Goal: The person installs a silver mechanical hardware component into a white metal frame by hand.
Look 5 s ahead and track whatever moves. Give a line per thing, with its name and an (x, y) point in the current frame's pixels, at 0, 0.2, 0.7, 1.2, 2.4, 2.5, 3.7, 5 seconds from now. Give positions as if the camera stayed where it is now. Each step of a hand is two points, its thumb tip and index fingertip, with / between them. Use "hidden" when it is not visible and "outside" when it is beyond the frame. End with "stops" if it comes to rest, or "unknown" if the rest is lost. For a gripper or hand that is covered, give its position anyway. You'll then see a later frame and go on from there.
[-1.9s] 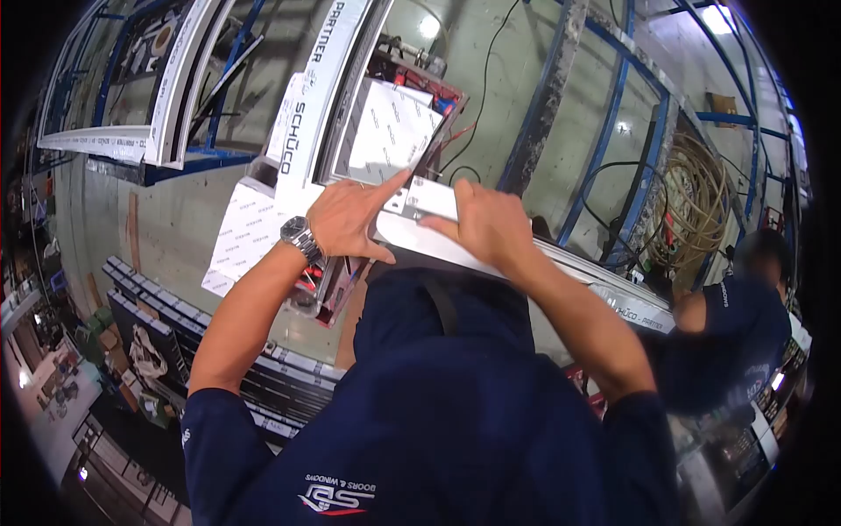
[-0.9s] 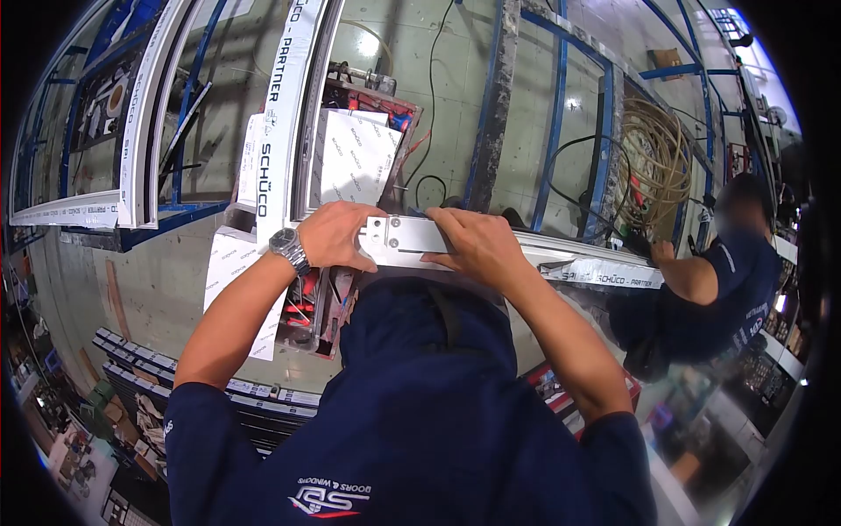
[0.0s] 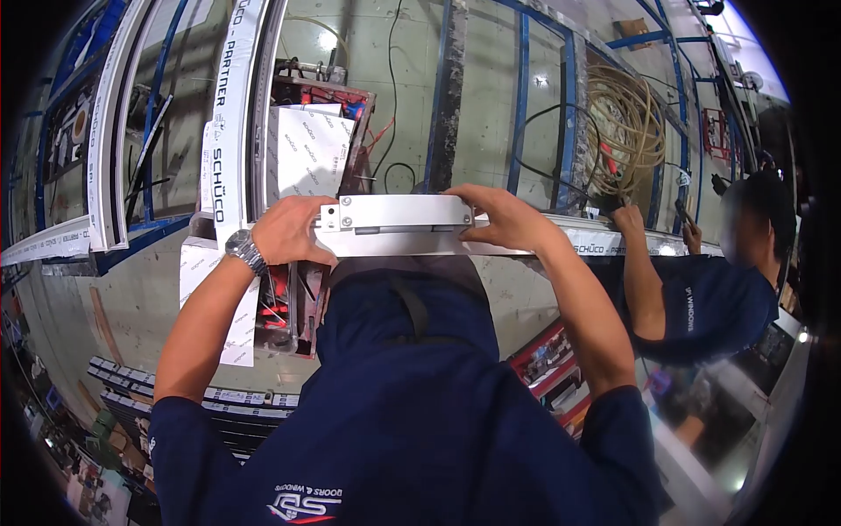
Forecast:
left hand: (331, 260)/(333, 208) (332, 261)/(330, 205) (333, 261)/(331, 209) (345, 233)/(334, 199) (342, 245)/(336, 212) (341, 246)/(336, 209) (326, 244)/(343, 212) (340, 223)/(343, 210)
right hand: (462, 236)/(443, 194) (473, 227)/(453, 204) (468, 234)/(459, 211) (439, 221)/(444, 191) (451, 228)/(446, 209) (461, 211)/(453, 209) (448, 253)/(453, 210) (449, 239)/(432, 196)

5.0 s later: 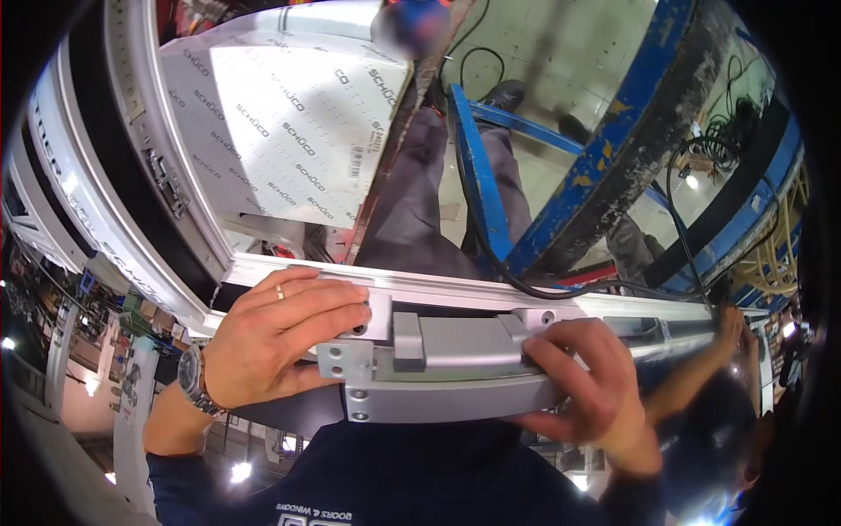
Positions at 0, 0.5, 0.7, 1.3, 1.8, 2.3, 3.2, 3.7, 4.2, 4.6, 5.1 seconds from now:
silver hinged hardware component: (453, 362) (453, 354) (448, 366) (446, 371) (455, 370) (463, 371) (466, 338) (469, 334) (470, 323) (470, 342) (471, 321)
left hand: (349, 385)/(362, 312) (346, 368)/(363, 312) (332, 364)/(359, 313) (313, 361)/(361, 312) (312, 359)/(362, 310) (326, 379)/(347, 337) (363, 379)/(338, 307) (367, 370)/(361, 296) (369, 360)/(359, 282) (377, 382)/(370, 311) (378, 356)/(383, 288)
right hand: (516, 413)/(530, 345) (520, 409)/(517, 332) (520, 402)/(513, 360) (513, 428)/(493, 354) (518, 424)/(533, 341) (566, 385)/(551, 340) (526, 376)/(551, 308) (538, 362)/(554, 297) (552, 345)/(561, 290) (546, 361)/(562, 302) (549, 343)/(547, 289)

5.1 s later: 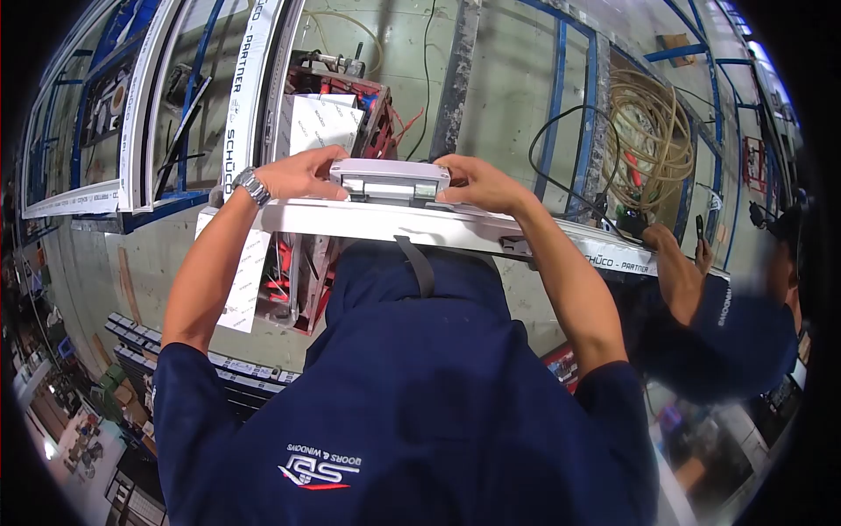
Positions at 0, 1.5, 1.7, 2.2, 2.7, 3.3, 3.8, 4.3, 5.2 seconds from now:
silver hinged hardware component: (390, 181) (391, 183) (389, 187) (382, 216) stops
left hand: (345, 193)/(350, 171) (353, 172)/(350, 169) (349, 187)/(352, 164) (340, 217)/(351, 191) (323, 212)/(348, 187) (297, 209)/(346, 182) (323, 211)/(340, 191) (313, 218)/(334, 187) (326, 212)/(336, 197)
right hand: (441, 198)/(429, 174) (439, 205)/(434, 175) (443, 214)/(444, 176) (450, 234)/(438, 211) (440, 258)/(420, 218) (470, 233)/(441, 197) (450, 223)/(436, 201) (452, 225)/(437, 201) (443, 225)/(436, 209)

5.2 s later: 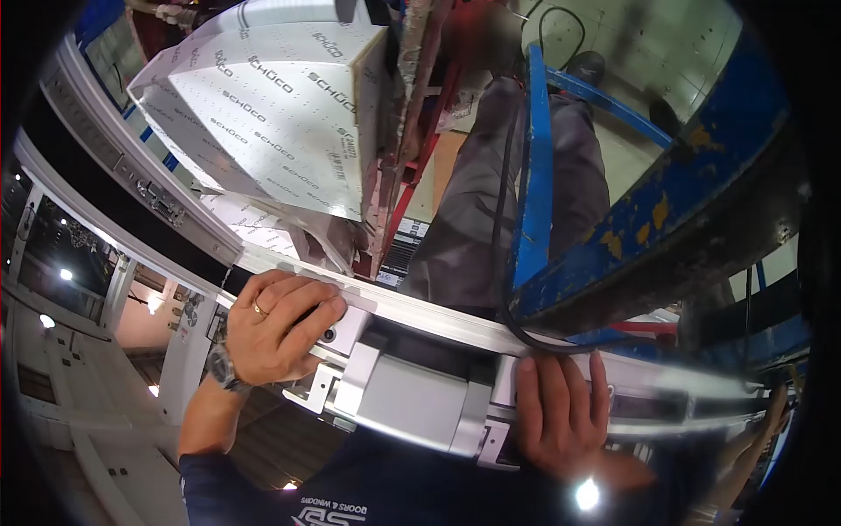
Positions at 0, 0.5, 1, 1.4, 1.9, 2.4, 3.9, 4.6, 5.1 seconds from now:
silver hinged hardware component: (414, 397) (415, 402) (415, 400) (416, 393) (403, 393) (379, 390) (397, 391) (399, 394) (394, 411)
left hand: (325, 336)/(338, 299) (422, 343)/(434, 295) (409, 336)/(428, 301) (306, 362)/(322, 303) (327, 363)/(341, 302) (299, 356)/(306, 311) (326, 359)/(333, 302) (324, 354)/(329, 305) (333, 418)/(311, 386)
right hand: (526, 387)/(529, 359) (525, 387)/(527, 356) (510, 428)/(498, 392) (475, 473)/(546, 385) (443, 475)/(473, 406) (437, 443)/(416, 372) (416, 451)/(442, 377) (436, 434)/(423, 413) (437, 433)/(468, 422)

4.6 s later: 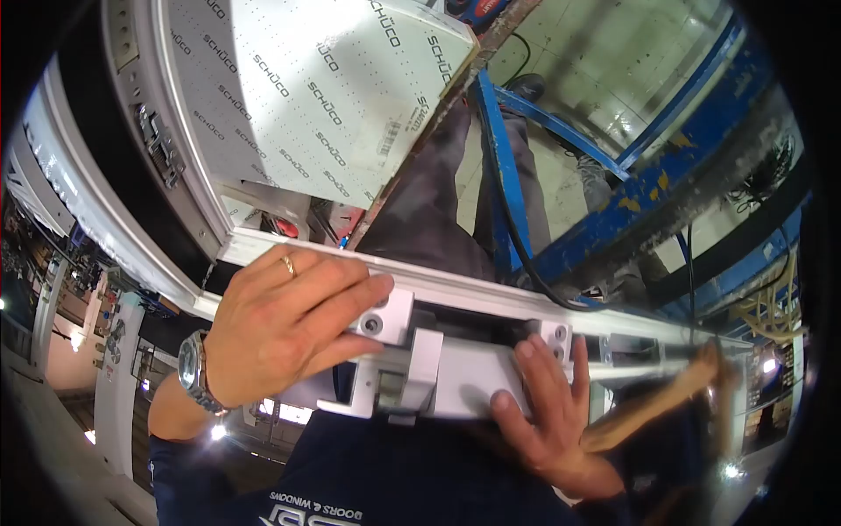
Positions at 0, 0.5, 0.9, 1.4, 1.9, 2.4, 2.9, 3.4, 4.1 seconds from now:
silver hinged hardware component: (457, 372) (458, 391) (462, 395) (465, 390) (463, 409) (441, 392) (436, 368) (456, 378) (477, 406)
left hand: (364, 348)/(377, 286) (378, 425)/(361, 388) (392, 433)/(375, 399) (387, 431)/(370, 391) (367, 433)/(375, 408) (379, 434)/(382, 362) (379, 416)/(378, 356) (382, 400)/(368, 328) (373, 421)/(370, 380)
right hand: (473, 416)/(492, 381) (471, 416)/(537, 375) (484, 413)/(536, 385) (494, 393)/(539, 376) (491, 417)/(561, 367) (455, 394)/(484, 343) (478, 383)/(494, 305) (469, 414)/(489, 317) (542, 418)/(556, 365)

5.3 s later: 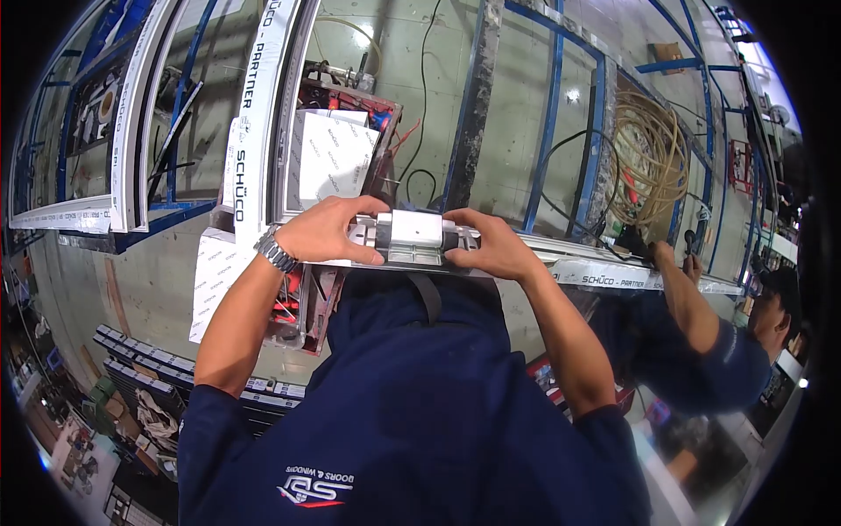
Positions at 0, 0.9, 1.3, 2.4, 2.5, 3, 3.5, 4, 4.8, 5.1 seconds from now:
silver hinged hardware component: (415, 235) (412, 254) (411, 254) (419, 255) (417, 253) (403, 243) (407, 214) (400, 209) stops
left hand: (377, 264)/(382, 210) (360, 284)/(388, 219) (362, 282)/(381, 223) (373, 268)/(380, 228) (375, 263)/(379, 230) (368, 275)/(380, 224) (385, 223)/(381, 211) (366, 227)/(369, 190) stops
right hand: (451, 255)/(448, 221) (434, 295)/(450, 224) (440, 292)/(451, 223) (478, 251)/(480, 230) (452, 276)/(459, 227) (427, 267)/(420, 227) (416, 243)/(426, 223) (411, 225)/(419, 215) (404, 223)/(418, 214) (405, 219)/(418, 215)

